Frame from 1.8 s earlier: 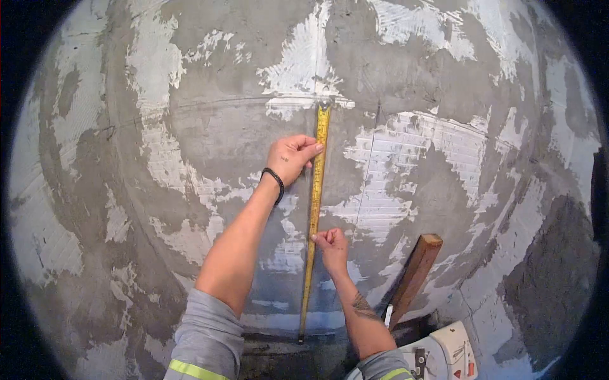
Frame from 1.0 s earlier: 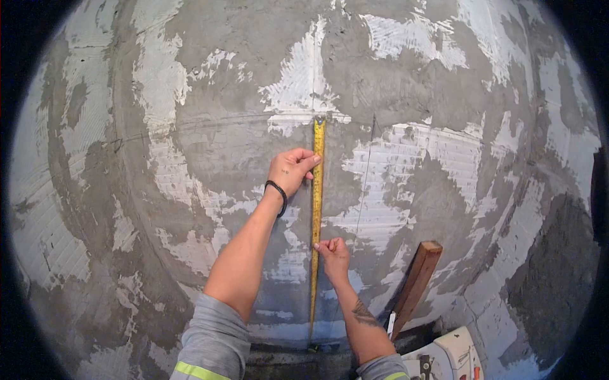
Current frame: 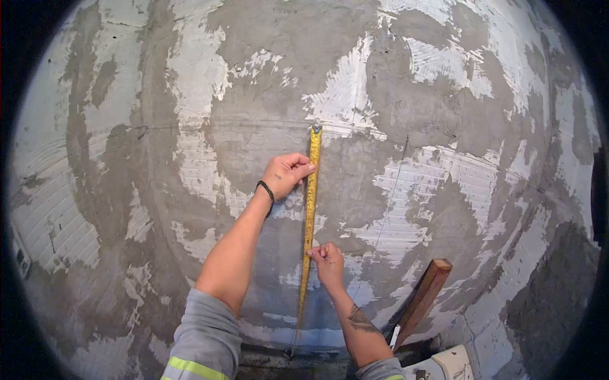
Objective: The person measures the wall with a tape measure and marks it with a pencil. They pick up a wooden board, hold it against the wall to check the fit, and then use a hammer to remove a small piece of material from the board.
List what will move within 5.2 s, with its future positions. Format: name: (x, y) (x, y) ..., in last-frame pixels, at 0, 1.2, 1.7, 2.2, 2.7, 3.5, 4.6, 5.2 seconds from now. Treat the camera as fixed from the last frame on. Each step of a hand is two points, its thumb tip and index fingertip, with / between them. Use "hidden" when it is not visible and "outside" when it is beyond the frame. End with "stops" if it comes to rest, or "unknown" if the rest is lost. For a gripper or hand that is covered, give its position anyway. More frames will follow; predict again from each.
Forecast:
yellow and black tape measure: (308, 236) (308, 234) (306, 235) (305, 236) (306, 237) (308, 273) (300, 270) (301, 260)
left hand: (315, 165)/(312, 166) (314, 164)/(312, 165) (314, 164)/(312, 165) (314, 164)/(313, 164) (315, 164)/(313, 165) (317, 164)/(310, 159) (289, 127)/(292, 118) (294, 149)/(299, 141)
right hand: (312, 249)/(323, 254) (311, 248)/(320, 254) (313, 251)/(321, 255) (345, 278)/(347, 287) (345, 303)/(342, 307) (299, 307)/(297, 305) stops

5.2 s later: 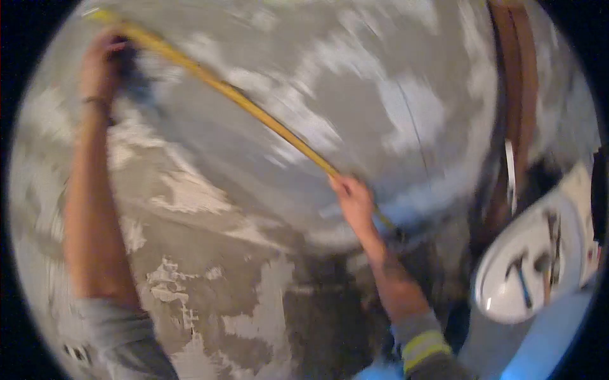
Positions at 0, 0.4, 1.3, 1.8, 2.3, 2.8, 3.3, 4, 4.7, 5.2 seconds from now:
yellow and black tape measure: (262, 116) (224, 81) (262, 116) (291, 143) (301, 148) (297, 151) (265, 158) (246, 167) (233, 124) hidden
short pencil: hidden hidden hidden (330, 177) (329, 178) (342, 188) (328, 179) (331, 177) hidden hidden
left hand: (117, 39)/(121, 28) (112, 25)/(119, 26) (118, 45)/(123, 27) (95, 34)/(104, 30) (107, 32)/(114, 25) (102, 32)/(107, 30) (87, 56)/(99, 47) (90, 53)/(101, 45) (49, 76)/(58, 70) outside/(97, 329)
right hand: (335, 180)/(338, 178) (330, 180)/(336, 179) (333, 179)/(337, 178) (334, 181)/(337, 180) (333, 183)/(336, 185) (345, 193)/(345, 190) (332, 183)/(333, 182) (335, 180)/(335, 179) (341, 195)/(358, 186) unknown

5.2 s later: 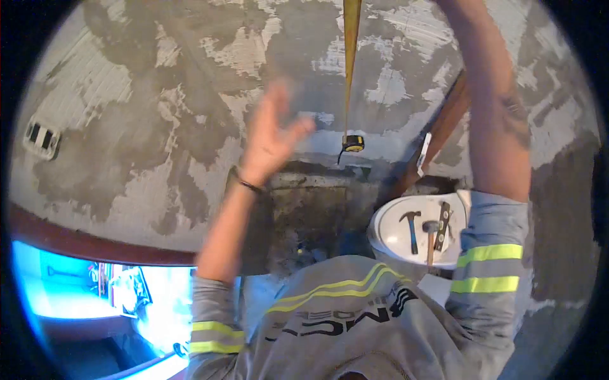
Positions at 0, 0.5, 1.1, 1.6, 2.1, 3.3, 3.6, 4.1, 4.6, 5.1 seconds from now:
yellow and black tape measure: (349, 81) (395, 181) (425, 301) (489, 294) (462, 294) (454, 357) (436, 375) (423, 357) (429, 356) (419, 346)
short pencil: hidden hidden hidden hidden hidden hidden outside outside (448, 376) (449, 379)

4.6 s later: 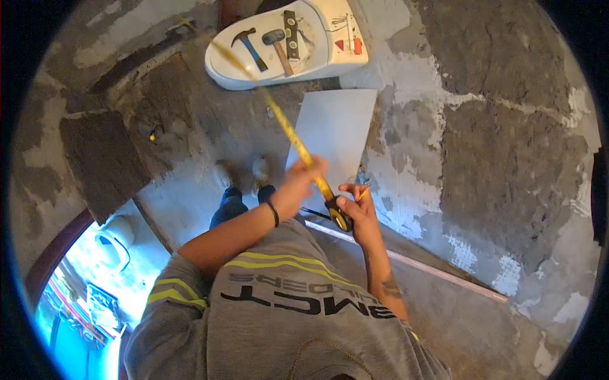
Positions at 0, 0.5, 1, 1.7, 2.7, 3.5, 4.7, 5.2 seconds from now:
yellow and black tape measure: (314, 173) (284, 165) (290, 140) (317, 152) (340, 166) (333, 141) (340, 21) (340, 15)
short pencil: (363, 195) (367, 198) (360, 180) hidden (400, 176) hidden hidden hidden
left hand: (319, 163)/(324, 164) (269, 120)/(286, 117) (276, 81)/(293, 84) (328, 129)/(330, 122) (348, 182)/(353, 139) (366, 164)/(361, 138) (178, 249)/(177, 259) unknown
right hand: (344, 199)/(354, 197) (344, 207)/(358, 204) (341, 188)/(356, 186) (345, 165)/(361, 168) (392, 170)/(386, 168) (414, 150)/(418, 162) (359, 12)/(369, 10) unknown

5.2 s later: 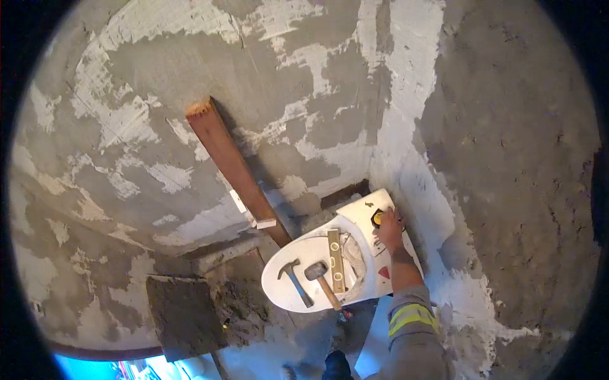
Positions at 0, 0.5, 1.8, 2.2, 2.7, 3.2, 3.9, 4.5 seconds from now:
brown wooden board with hinge: (236, 171) (236, 171) (236, 171) (236, 171) (236, 171) (236, 171) (206, 200) (182, 213)

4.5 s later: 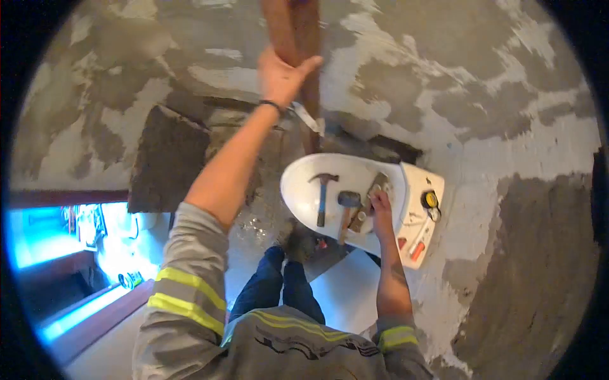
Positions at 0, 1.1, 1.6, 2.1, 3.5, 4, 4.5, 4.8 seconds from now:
brown wooden board with hinge: (300, 62) (245, 85) (80, 242) (98, 312) (133, 342) (139, 345) (154, 345) (160, 340)
wooden-handled mallet: (346, 210) (349, 207) (351, 202) (211, 274) (159, 322) (166, 321) (152, 313) (278, 249)
left hand: (320, 58)/(287, 52) (242, 57)/(229, 47) unknown
right hand: (372, 194)/(371, 191) (345, 214)/(348, 214) (345, 201)/(348, 210) (215, 297)/(217, 289) (166, 333)/(171, 329) (173, 333)/(179, 332) (158, 336)/(162, 328) (277, 268)/(285, 266)

